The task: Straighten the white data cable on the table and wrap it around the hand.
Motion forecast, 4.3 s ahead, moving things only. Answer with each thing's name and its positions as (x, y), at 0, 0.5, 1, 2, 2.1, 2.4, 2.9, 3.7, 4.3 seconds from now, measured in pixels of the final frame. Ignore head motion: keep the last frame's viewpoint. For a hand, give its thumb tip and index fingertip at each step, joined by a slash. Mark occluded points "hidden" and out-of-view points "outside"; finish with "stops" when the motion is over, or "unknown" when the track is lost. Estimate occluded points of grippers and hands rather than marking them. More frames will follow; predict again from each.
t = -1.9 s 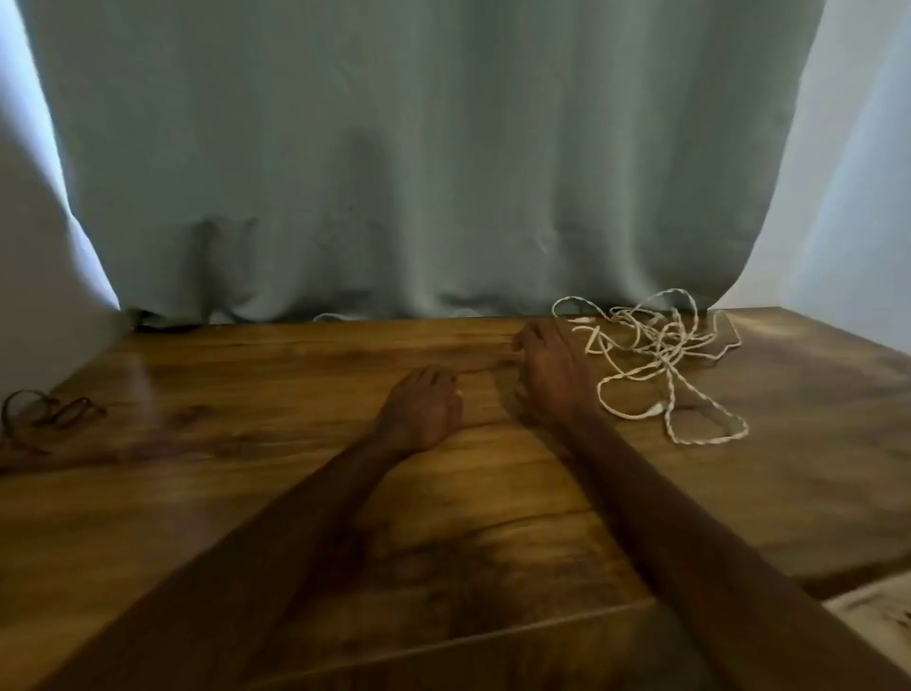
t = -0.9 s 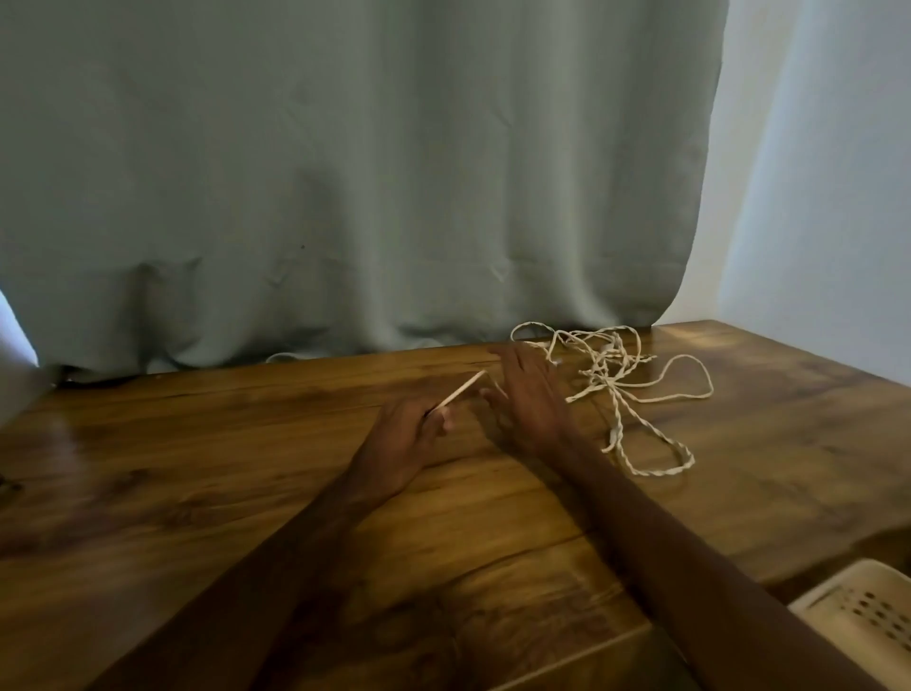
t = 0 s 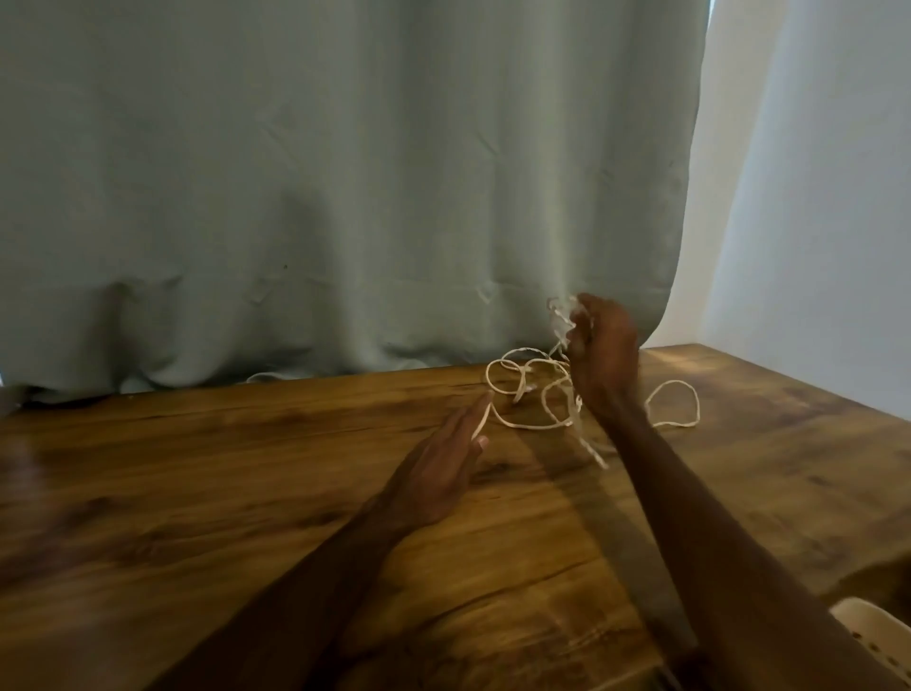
twisted white data cable: (567, 335) (550, 409) (454, 427) (354, 357) (358, 367) (346, 370) (358, 380) (407, 347) (398, 370)
tangled bunch of white cables: (558, 388) (576, 393) (564, 400) (554, 413) (551, 414) (549, 416) (524, 407) stops
left hand: (486, 435)/(491, 388) (481, 413)/(491, 394) (465, 383)/(469, 378) (245, 301)/(241, 315) (261, 316)/(258, 334) (237, 336)/(251, 345) (300, 336)/(325, 348) (306, 350)/(340, 369) (347, 372)/(313, 373)
right hand: (581, 316)/(574, 307) (545, 353)/(535, 357) (466, 348)/(449, 373) (531, 399)/(530, 384) (535, 397)/(536, 389) (550, 400)/(559, 382) (373, 474)/(356, 424) (488, 352)/(468, 350) (466, 364)/(452, 345)

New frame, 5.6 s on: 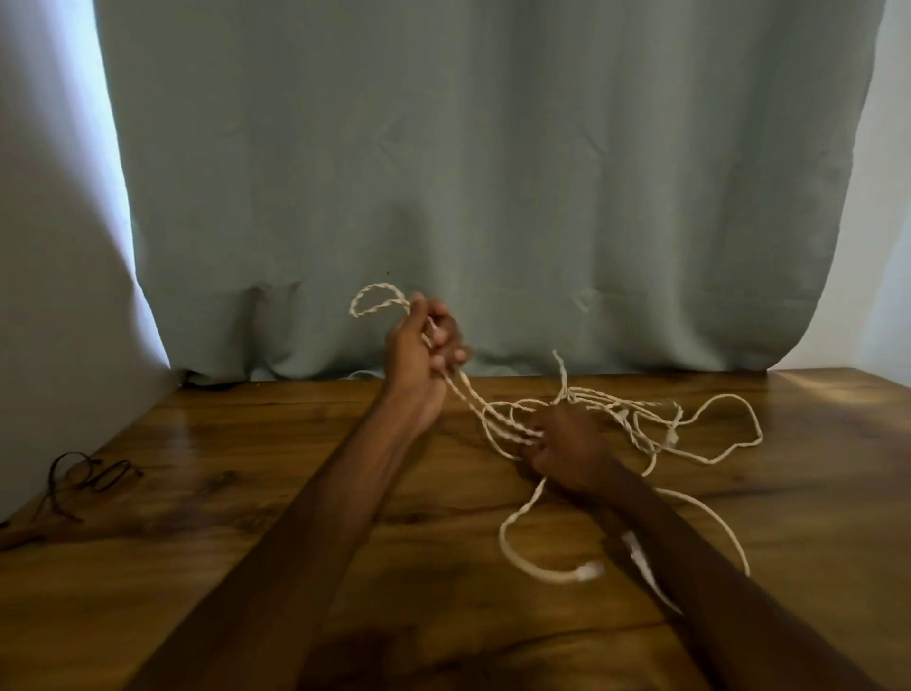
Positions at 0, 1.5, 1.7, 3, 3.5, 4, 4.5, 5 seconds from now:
twisted white data cable: (467, 392) (459, 342) (460, 356) (404, 360) (395, 358) (439, 367) (442, 364) (386, 371)
tangled bunch of white cables: (641, 427) (681, 444) (684, 434) (691, 446) (714, 449) stops
left hand: (420, 297)/(444, 313) (440, 333)/(460, 351) (460, 356)/(467, 376) (376, 336)/(397, 345) (375, 336)/(384, 349) (427, 358)/(430, 373) (425, 348)/(433, 365) (359, 334)/(371, 346)
right hand: (524, 451)/(515, 445) (589, 409)/(593, 393) (584, 398)/(592, 402) (549, 403)/(560, 382) (561, 436)/(580, 422) (572, 387)/(579, 360) (612, 374)/(600, 386) (509, 425)/(513, 400)

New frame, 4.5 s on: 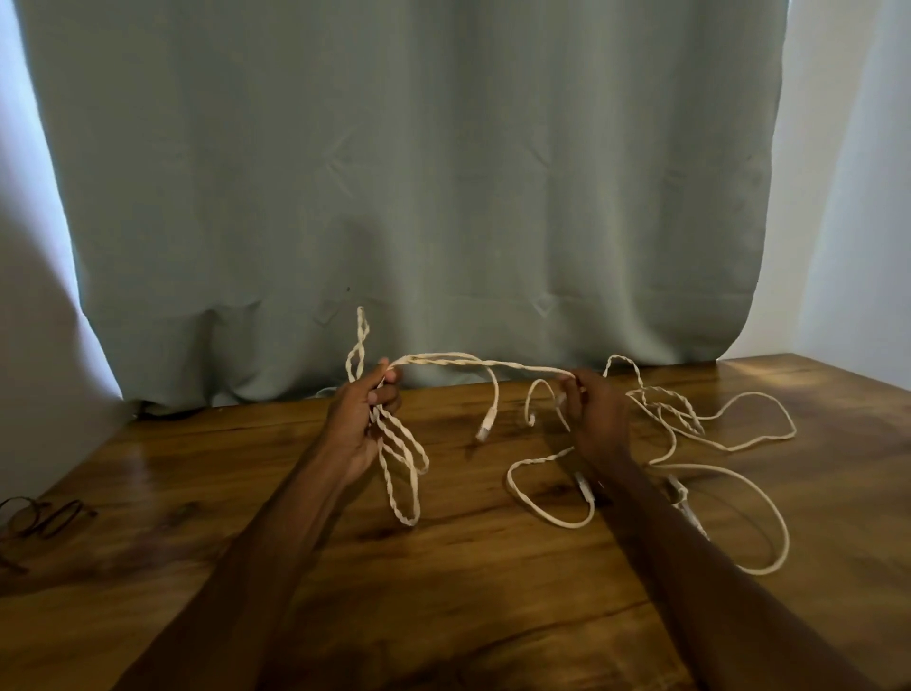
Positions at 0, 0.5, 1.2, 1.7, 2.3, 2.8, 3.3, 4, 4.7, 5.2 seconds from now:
twisted white data cable: (406, 378) (349, 389) (383, 404) (401, 437) (412, 443) (424, 421) (398, 431) (365, 434) (360, 443) (417, 448)
tangled bunch of white cables: (662, 439) (662, 439) (694, 441) (677, 433) stops
left hand: (387, 363)/(395, 380) (320, 353)/(333, 364) (369, 363)/(384, 382) (407, 371)/(413, 419) (382, 376)/(339, 353) (387, 467)/(400, 450) (363, 451)/(365, 445) (363, 400)/(375, 376) (439, 439)/(447, 421) (439, 413)/(427, 454)
right hand: (570, 376)/(560, 388) (473, 433)/(477, 407) (558, 413)/(570, 419) (471, 430)/(458, 426) (497, 396)/(499, 383) (526, 383)/(508, 377) (468, 437)/(460, 420) (480, 479)/(472, 483) (426, 445)/(406, 425) (483, 408)/(481, 405)

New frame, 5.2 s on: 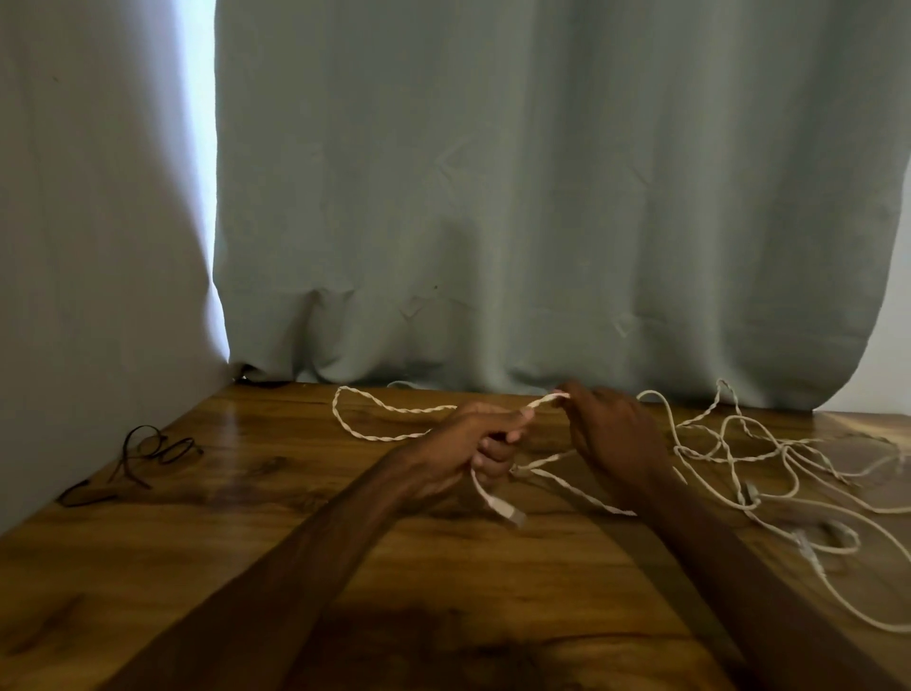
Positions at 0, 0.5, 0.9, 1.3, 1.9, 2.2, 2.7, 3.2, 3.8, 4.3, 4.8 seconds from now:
twisted white data cable: (498, 435) (520, 407) (523, 415) (535, 423) (561, 503) (543, 509) (500, 470) (489, 467) (481, 471) (503, 487) (498, 499)
left hand: (526, 401)/(512, 438) (459, 362)/(460, 392) (483, 379)/(490, 404) (513, 389)/(509, 421) (522, 441)/(556, 390) (497, 423)/(509, 382) (477, 423)/(467, 385) (473, 422)/(482, 383) (477, 444)/(504, 405) (536, 394)/(537, 444) (544, 412)/(573, 410)
right hand: (568, 406)/(564, 405) (585, 379)/(578, 397) (547, 398)/(552, 361) (553, 382)/(549, 380) (529, 447)/(530, 438) (495, 466)/(498, 473) (507, 465)/(502, 484) (515, 463)/(501, 479) (522, 460)/(512, 481) (552, 410)/(536, 431) (541, 429)/(526, 442)

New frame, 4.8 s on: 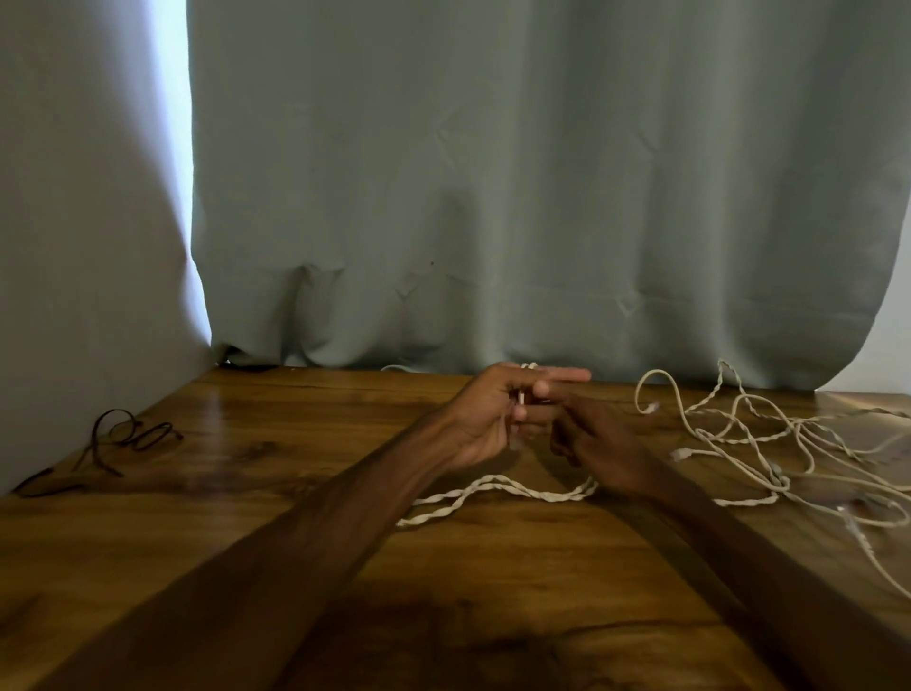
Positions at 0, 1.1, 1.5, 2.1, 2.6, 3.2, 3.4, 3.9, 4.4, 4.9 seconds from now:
twisted white data cable: (505, 482) (490, 492) (491, 499) (570, 486) (607, 479) (557, 494) (550, 498) (538, 469) (495, 410) (497, 394)
left hand: (555, 386)/(585, 384) (477, 356)/(471, 343) (464, 354)/(448, 335) (483, 359)/(470, 393) (545, 367)/(521, 404) (503, 369)/(512, 362) (487, 362)/(497, 357) (490, 369)/(501, 380) (428, 343)/(419, 373) (437, 353)/(435, 384)
right hand: (549, 407)/(533, 421) (501, 426)/(478, 423) (493, 448)/(486, 440) (531, 385)/(505, 392) (568, 368)/(553, 382) (500, 432)/(487, 452) (494, 439)/(489, 458) (514, 474)/(485, 421) (536, 479)/(528, 474) (547, 465)/(520, 462)

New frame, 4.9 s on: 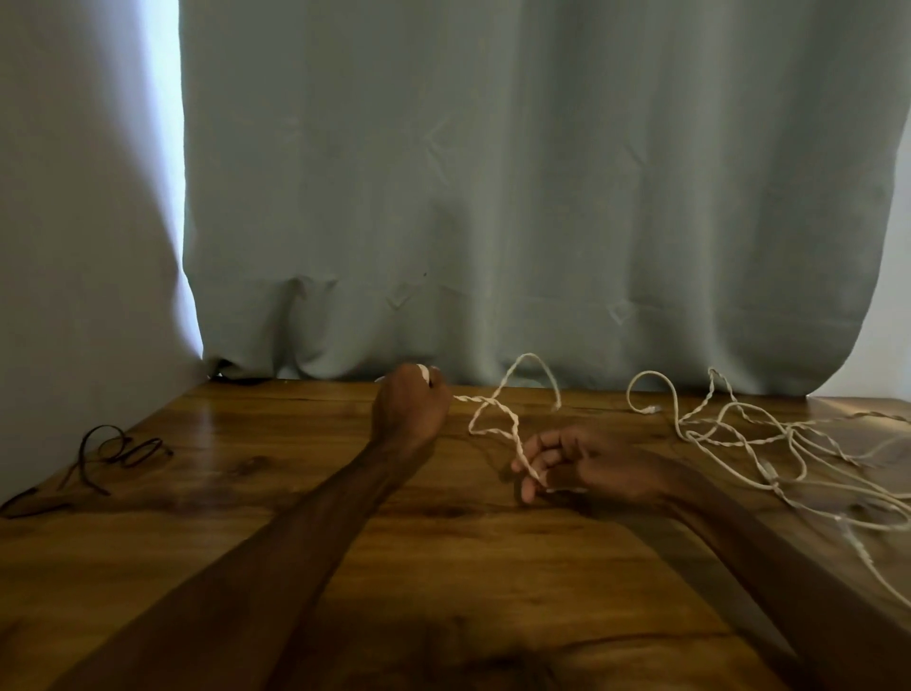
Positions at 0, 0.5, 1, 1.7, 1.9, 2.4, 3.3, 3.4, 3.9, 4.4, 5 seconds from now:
twisted white data cable: (491, 405) (486, 439) (546, 461) (465, 470) (453, 475) (450, 498) (556, 414) (559, 403) (487, 401) (483, 425) (554, 418)
left hand: (431, 364)/(428, 395) (529, 383)/(505, 435) (602, 452)/(563, 473) (467, 346)/(477, 346) (460, 358)/(481, 353) (470, 384)/(494, 379) (518, 405)/(482, 448) (528, 399)/(509, 458) (507, 365)/(531, 370) (476, 379)/(484, 374) (538, 408)/(510, 444)
right hand: (541, 475)/(514, 473) (570, 381)/(549, 397) (616, 357)/(599, 355) (515, 460)/(491, 409) (502, 466)/(477, 413) (498, 453)/(493, 425) (553, 386)/(529, 397) (561, 379)/(534, 389) (498, 439)/(486, 456) (489, 453)/(483, 478) (542, 400)/(530, 394)

